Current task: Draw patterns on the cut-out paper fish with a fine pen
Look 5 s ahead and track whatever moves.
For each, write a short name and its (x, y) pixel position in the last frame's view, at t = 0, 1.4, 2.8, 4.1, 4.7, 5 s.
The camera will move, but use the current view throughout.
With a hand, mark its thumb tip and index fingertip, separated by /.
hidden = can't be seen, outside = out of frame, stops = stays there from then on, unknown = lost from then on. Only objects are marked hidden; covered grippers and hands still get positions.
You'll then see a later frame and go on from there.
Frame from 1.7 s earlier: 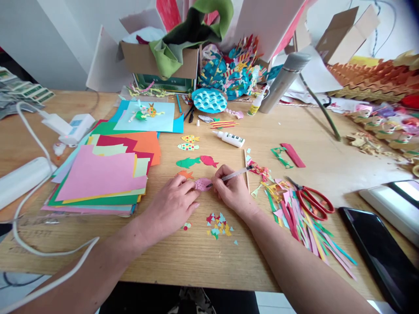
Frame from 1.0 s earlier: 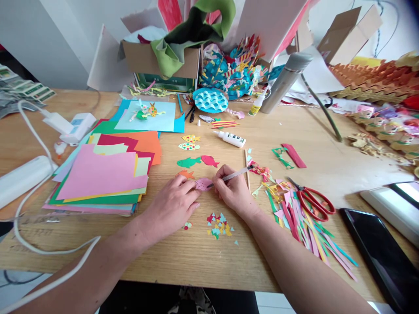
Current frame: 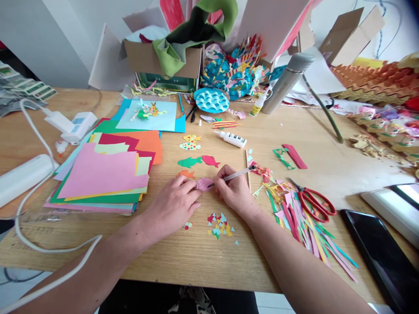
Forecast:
right hand: (215, 180)/(220, 183) (214, 171)/(219, 178) stops

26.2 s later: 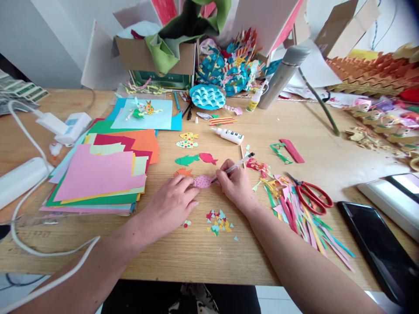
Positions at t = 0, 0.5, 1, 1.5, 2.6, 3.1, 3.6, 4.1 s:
fine pen with clear barrel and black tip: (232, 168) (235, 167) (235, 167) (235, 167) (242, 168) (233, 169) stops

